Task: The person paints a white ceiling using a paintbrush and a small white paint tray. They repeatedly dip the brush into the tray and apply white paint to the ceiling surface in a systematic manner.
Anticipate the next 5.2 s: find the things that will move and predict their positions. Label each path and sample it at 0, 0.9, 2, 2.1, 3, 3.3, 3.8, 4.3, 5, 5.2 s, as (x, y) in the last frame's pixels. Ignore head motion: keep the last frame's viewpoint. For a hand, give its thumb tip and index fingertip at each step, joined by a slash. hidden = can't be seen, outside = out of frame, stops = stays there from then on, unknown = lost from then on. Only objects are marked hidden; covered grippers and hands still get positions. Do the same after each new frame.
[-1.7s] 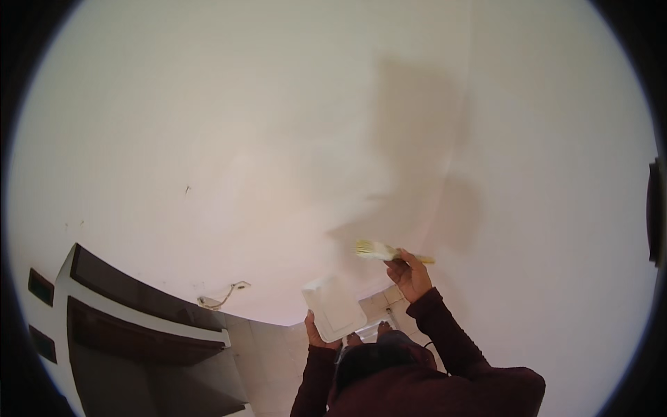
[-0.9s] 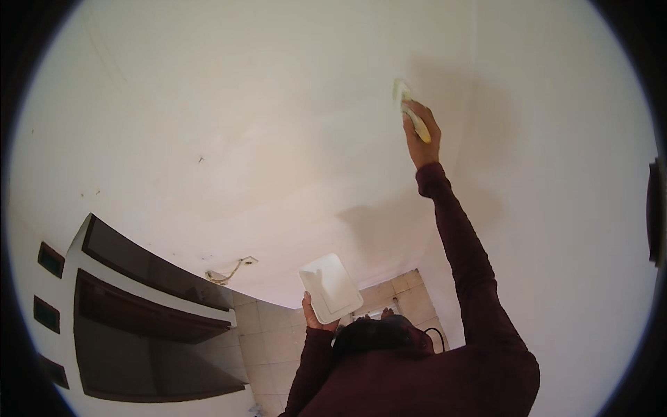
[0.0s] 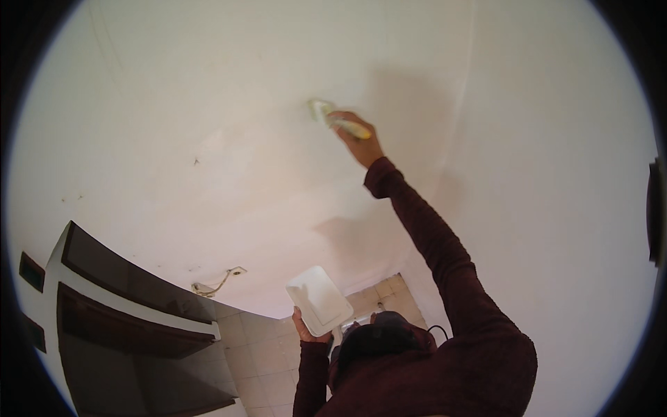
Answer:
yellow-handled paintbrush: (339, 120) (379, 198) (403, 172) (402, 160) (464, 86) (401, 87) (429, 82) (367, 94) (461, 82) (466, 83)
small white paint tray: (319, 300) (364, 238) (362, 198) (362, 185) (320, 235) (320, 241) (319, 250) stops
left hand: (293, 307)/(307, 288) (338, 237)/(353, 222) (331, 191)/(352, 179) (329, 177)/(352, 165) (294, 234)/(314, 218) unknown
right hand: (335, 128)/(333, 117) (375, 199)/(378, 197) (415, 165)/(407, 166) (418, 155)/(409, 155) (459, 84)/(463, 80) (394, 89)/(399, 81) (426, 82)/(428, 77) (362, 98)/(365, 87) (458, 82)/(461, 78) (462, 82)/(464, 77)

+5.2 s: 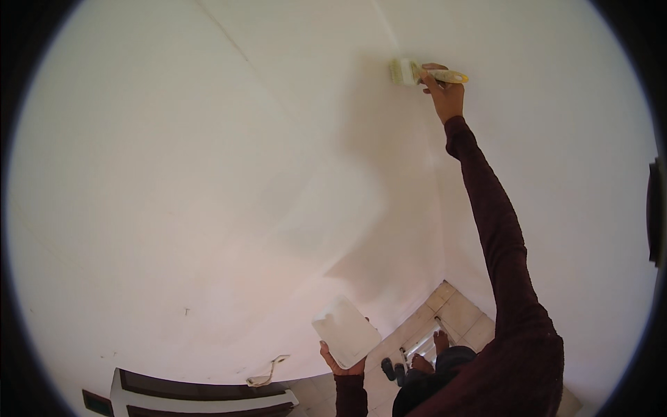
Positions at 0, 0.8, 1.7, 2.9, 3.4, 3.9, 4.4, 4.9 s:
yellow-handled paintbrush: (427, 74) (397, 74) (407, 67) (359, 128) (407, 95) (355, 166) (426, 90) (428, 98)
right hand: (423, 75)/(423, 68) (394, 79)/(394, 71) (403, 73)/(404, 63) (357, 138)/(353, 125) (406, 97)/(406, 90) (353, 172)/(348, 163) (422, 89)/(424, 84) (426, 95)/(429, 92)

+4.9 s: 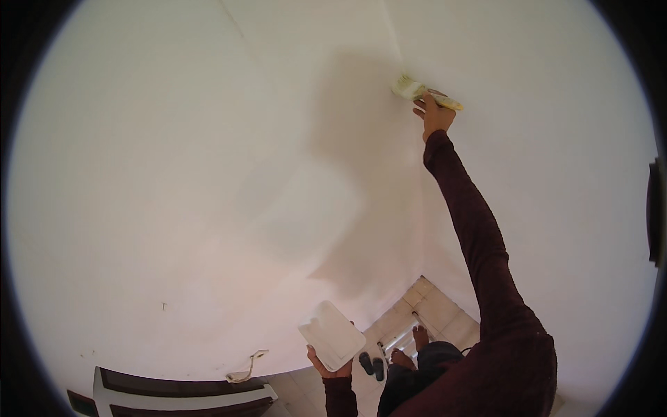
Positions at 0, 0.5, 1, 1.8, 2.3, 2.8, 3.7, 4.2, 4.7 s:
yellow-handled paintbrush: (426, 95) (423, 54) (388, 112) (369, 97) (416, 68) (324, 131) (381, 98) (336, 105) (375, 78)
small white paint tray: (331, 336) (330, 340) (332, 337) (332, 335) (334, 335) (328, 335) (319, 337) (320, 337) (317, 347)
left hand: (308, 346)/(317, 322) (308, 350)/(317, 326) (309, 348)/(318, 324) (309, 347)/(318, 323) (309, 347)/(318, 323) (304, 347)/(313, 321) (298, 349)/(312, 319) (297, 348)/(313, 319) (294, 359)/(308, 329)
right hand: (424, 92)/(427, 89) (423, 53)/(423, 48) (388, 116)/(388, 107) (364, 102)/(362, 93) (410, 72)/(410, 65) (322, 141)/(318, 130) (376, 103)/(377, 93) (338, 114)/(332, 103) (375, 81)/(374, 76)

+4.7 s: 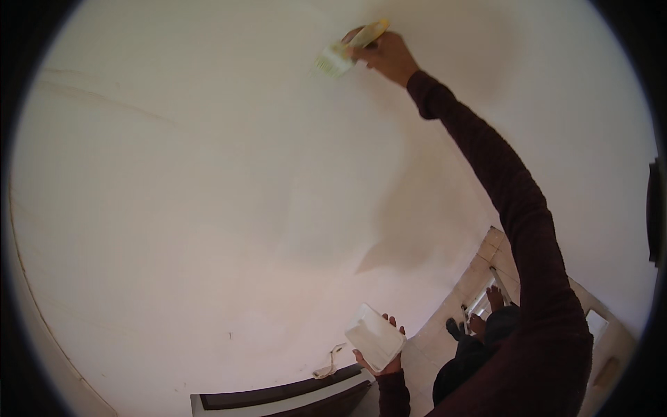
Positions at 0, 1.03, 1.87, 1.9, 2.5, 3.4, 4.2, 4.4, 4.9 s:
yellow-handled paintbrush: (351, 48) (402, 52) (366, 251) (373, 255) (387, 287) (351, 312) (386, 283) (379, 279) (375, 282)
small white paint tray: (375, 337) (376, 331) (389, 331) (389, 330) (392, 318) (383, 327) (364, 316) (357, 313) (354, 314)
left hand: (352, 352)/(367, 319) (352, 346)/(370, 312) (367, 348)/(374, 320) (368, 348)/(375, 320) (369, 338)/(377, 311) (357, 344)/(366, 312) (340, 334)/(348, 303) (330, 330)/(339, 300) (328, 332)/(337, 303)
right hand: (352, 52)/(351, 45) (400, 58)/(397, 49) (365, 251)/(364, 242) (373, 254)/(372, 246) (388, 284)/(387, 276) (347, 322)/(362, 308) (392, 281)/(385, 271) (386, 278)/(379, 267) (383, 281)/(375, 269)

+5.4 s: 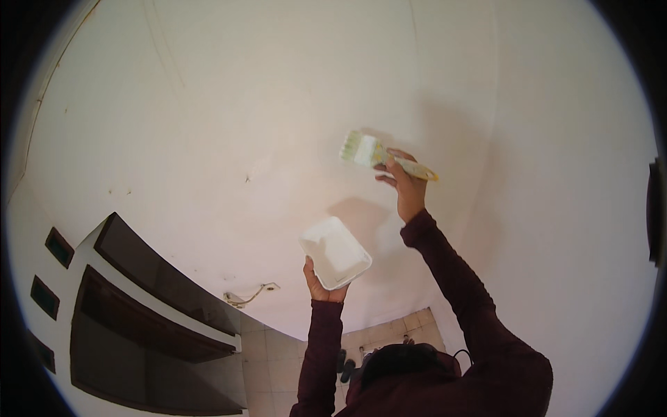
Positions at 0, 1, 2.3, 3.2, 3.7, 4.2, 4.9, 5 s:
yellow-handled paintbrush: (387, 157) (384, 121) (342, 119) (352, 130) (338, 133) (338, 145) (381, 122) (361, 131)
small white paint tray: (335, 252) (330, 281) (333, 286) (330, 288) stops
left hand: (306, 256)/(322, 237) (306, 285)/(318, 270) (310, 291)/(323, 276) unknown
right hand: (391, 161)/(388, 150) (379, 125)/(381, 114) (336, 127)/(334, 115) (347, 135)/(344, 125) (333, 139)/(333, 131) (339, 158)/(329, 146) (378, 128)/(374, 118) (362, 140)/(353, 131)

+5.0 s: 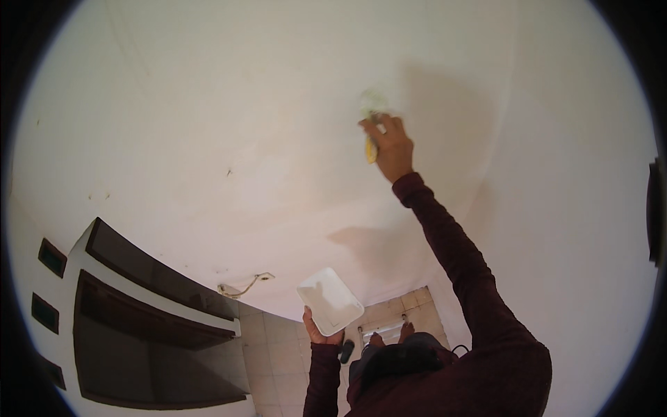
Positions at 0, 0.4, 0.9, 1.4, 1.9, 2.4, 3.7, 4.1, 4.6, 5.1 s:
yellow-handled paintbrush: (372, 125) (387, 98) (422, 88) (405, 96) (434, 101) (446, 106) (402, 126) (449, 95) (358, 106) (259, 146)
right hand: (374, 135)/(363, 124) (381, 100)/(382, 92) (412, 89)/(414, 77) (399, 96)/(401, 90) (430, 107)/(428, 96) (444, 107)/(443, 101) (404, 136)/(395, 126) (444, 93)/(446, 90) (349, 111)/(348, 101) (256, 154)/(250, 145)

